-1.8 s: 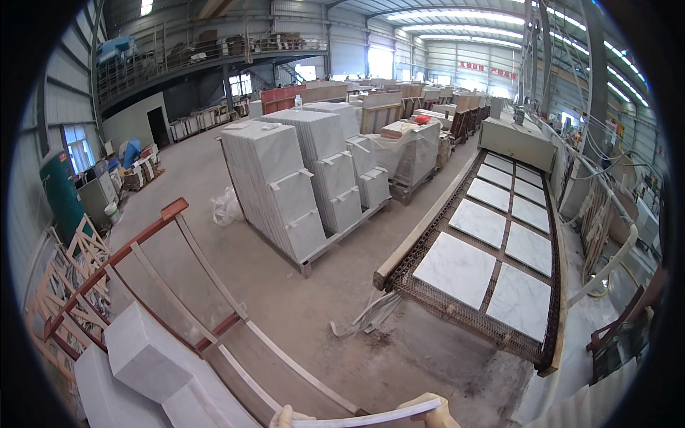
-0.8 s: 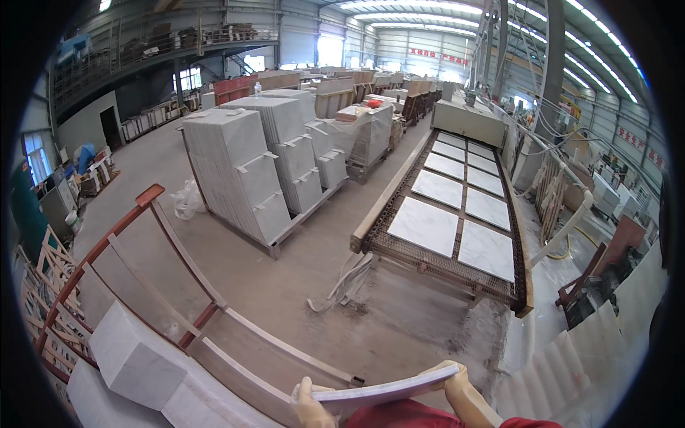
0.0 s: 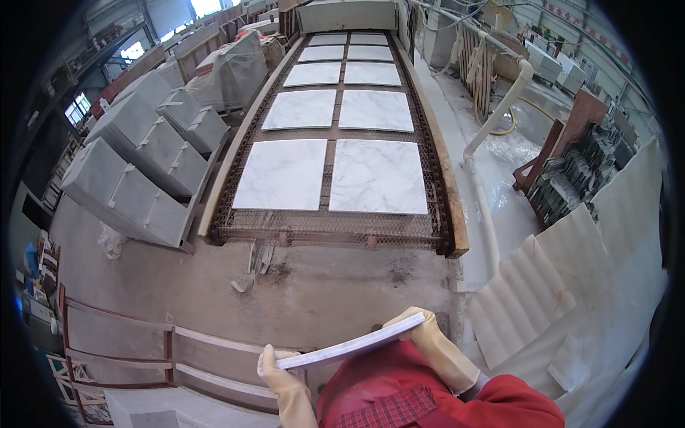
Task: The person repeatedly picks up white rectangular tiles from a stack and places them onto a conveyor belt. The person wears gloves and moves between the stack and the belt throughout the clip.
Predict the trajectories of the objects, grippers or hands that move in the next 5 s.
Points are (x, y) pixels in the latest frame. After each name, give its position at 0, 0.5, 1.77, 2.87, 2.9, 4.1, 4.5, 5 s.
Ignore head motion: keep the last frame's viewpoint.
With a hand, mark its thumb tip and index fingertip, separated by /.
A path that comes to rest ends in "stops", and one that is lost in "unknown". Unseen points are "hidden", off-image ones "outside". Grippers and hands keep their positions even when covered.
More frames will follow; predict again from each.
white marble tile: (351, 348) (381, 288) (371, 243) (370, 243) (371, 243) (375, 236) (377, 235) (376, 256)
white marble tile: (350, 342) (381, 280) hidden hidden hidden hidden hidden hidden
left hand: (263, 348)/(279, 356) (303, 273)/(316, 281) (309, 205)/(316, 211) (329, 254)/(334, 263) (331, 257)/(336, 266) (341, 268)/(348, 285) (339, 265)/(344, 280) (335, 284)/(340, 298)
right hand: (400, 333)/(395, 323) (422, 284)/(423, 272) (410, 233)/(412, 220) (404, 201)/(416, 202) (405, 201)/(417, 201) (424, 258)/(418, 270) (425, 259)/(419, 267) (423, 282)/(415, 289)

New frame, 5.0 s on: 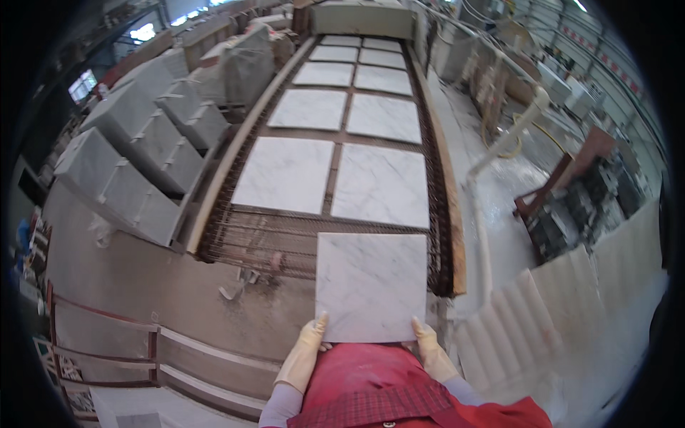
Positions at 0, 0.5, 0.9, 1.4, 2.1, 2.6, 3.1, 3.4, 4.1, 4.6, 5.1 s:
white marble tile: (371, 287) (370, 287) (371, 287) (372, 284) (376, 283) (377, 281) (377, 277) (374, 275) (376, 271) (381, 270) (383, 271)
left hand: (327, 312)/(330, 324) (320, 310)/(322, 324) (316, 303)/(319, 317) (315, 300)/(318, 316) (317, 304)/(325, 321) (311, 310)/(321, 324) (318, 308)/(324, 319) (317, 307)/(318, 321) (319, 299)/(310, 321) (318, 296)/(322, 316) (335, 317)/(348, 314)
right hand: (417, 319)/(408, 323) (411, 321)/(401, 327) (408, 324)/(399, 333) (411, 322)/(403, 330) (419, 318)/(409, 326) (428, 319)/(409, 320) (426, 315)/(409, 317) (426, 313)/(409, 317) (428, 307)/(408, 312) (419, 309)/(408, 313) (420, 308)/(411, 311)

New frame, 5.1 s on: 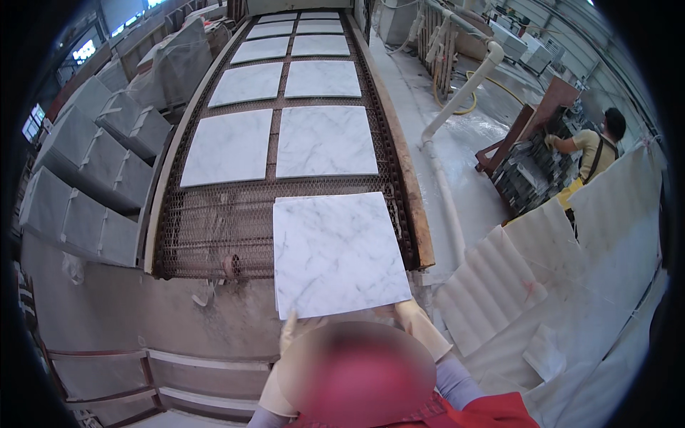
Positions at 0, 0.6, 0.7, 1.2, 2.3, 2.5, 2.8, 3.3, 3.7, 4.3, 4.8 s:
white marble tile: (339, 256) (319, 256) (304, 263) (223, 259) (217, 245) (221, 246) (219, 244) (220, 240) (213, 233) stops
white marble tile: hidden (329, 198) (343, 206) (345, 240) (325, 233) stops
left hand: (299, 312)/(313, 307) (341, 301)/(335, 284) (326, 291)/(326, 282) (224, 286)/(237, 280) (208, 282)/(220, 283) (213, 285)/(225, 285) (223, 288)/(237, 291) (225, 284)/(234, 286) (268, 283)/(286, 294) (284, 275)/(298, 278) (283, 280)/(298, 282)
right hand: (389, 285)/(380, 289) (388, 282)/(380, 284) (389, 282)/(381, 284) (391, 282)/(383, 284) (409, 326)/(406, 328) (408, 319)/(404, 320) (403, 318)/(398, 319) (404, 315)/(400, 317) (391, 279)/(378, 283) (386, 269)/(373, 277) (393, 277)/(380, 280)

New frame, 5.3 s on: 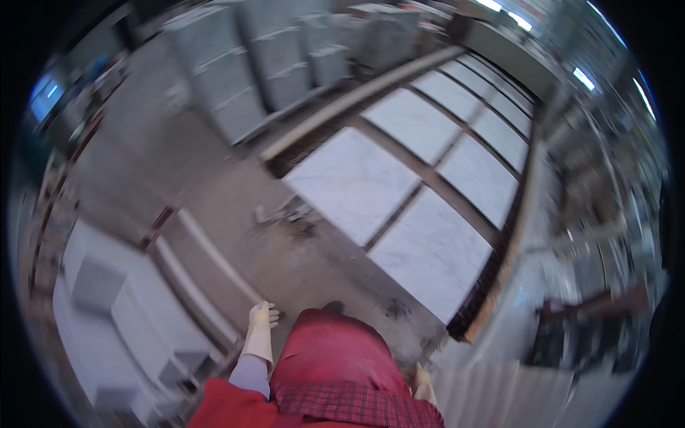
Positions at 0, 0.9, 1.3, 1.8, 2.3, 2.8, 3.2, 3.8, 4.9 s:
pair of white marble tiles: hidden (95, 283) (95, 283) (95, 283) (95, 283) (95, 283) (88, 282) (77, 276) (85, 287)
left hand: (267, 301)/(274, 305) (229, 348)/(239, 358) (207, 378)/(221, 381) (191, 374)/(199, 373) (171, 374)/(178, 369) (110, 327)/(117, 328) (79, 294)/(81, 302) (74, 294)/(76, 301) (80, 312)/(84, 310)
right hand: (418, 361)/(409, 364) (384, 370)/(378, 371) (343, 374)/(342, 372) (307, 325)/(306, 327) (305, 315)/(305, 318) (257, 290)/(264, 297) (169, 268)/(177, 274) (94, 263)/(97, 254) (112, 288)/(107, 285)

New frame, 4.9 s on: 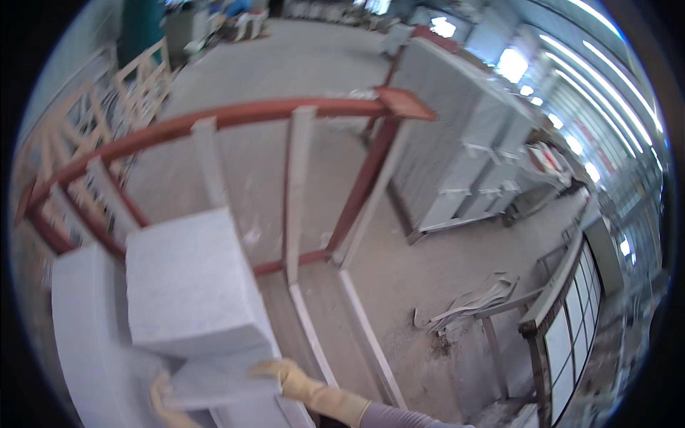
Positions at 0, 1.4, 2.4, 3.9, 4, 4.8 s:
pair of white marble tiles: (219, 385) outside outside (538, 414) (537, 414) (533, 410)
left hand: (154, 385)/(166, 383) outside (551, 424)/outside (547, 367)/(538, 375) (547, 366)/(539, 374) (515, 407)/(503, 410)
right hand: (266, 383)/(254, 373) outside outside (541, 421)/(544, 415) (541, 421)/(544, 414) (543, 415)/(544, 412)

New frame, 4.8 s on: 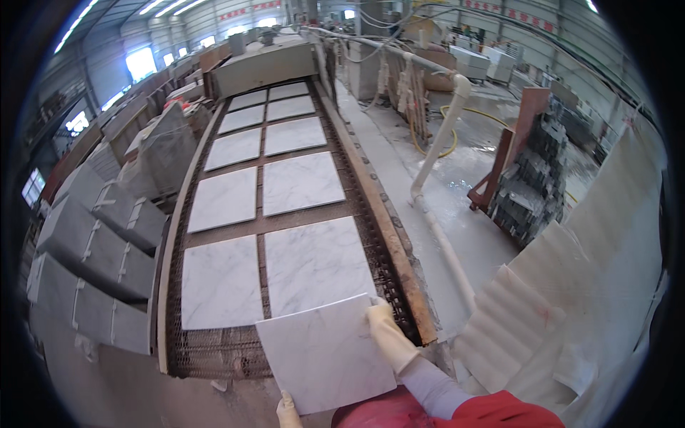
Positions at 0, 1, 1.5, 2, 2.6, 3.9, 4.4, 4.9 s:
pair of white marble tiles: (326, 354) (329, 351) (342, 366) (344, 367) (343, 367) (340, 360) (337, 361) (344, 359)
left hand: (292, 394)/(296, 401) (284, 389)/(303, 395) (295, 403)/(313, 410) (298, 405)/(318, 415) (294, 404)/(314, 411) (303, 403)/(298, 419) (293, 402)/(296, 419) (298, 406)/(311, 416)
right hand: (367, 311)/(368, 297) (380, 366)/(376, 368) (395, 382)/(388, 385) (398, 384)/(392, 387) (407, 377)/(396, 382) (406, 373)/(389, 379) (404, 366)/(384, 375) (392, 357)/(379, 365)

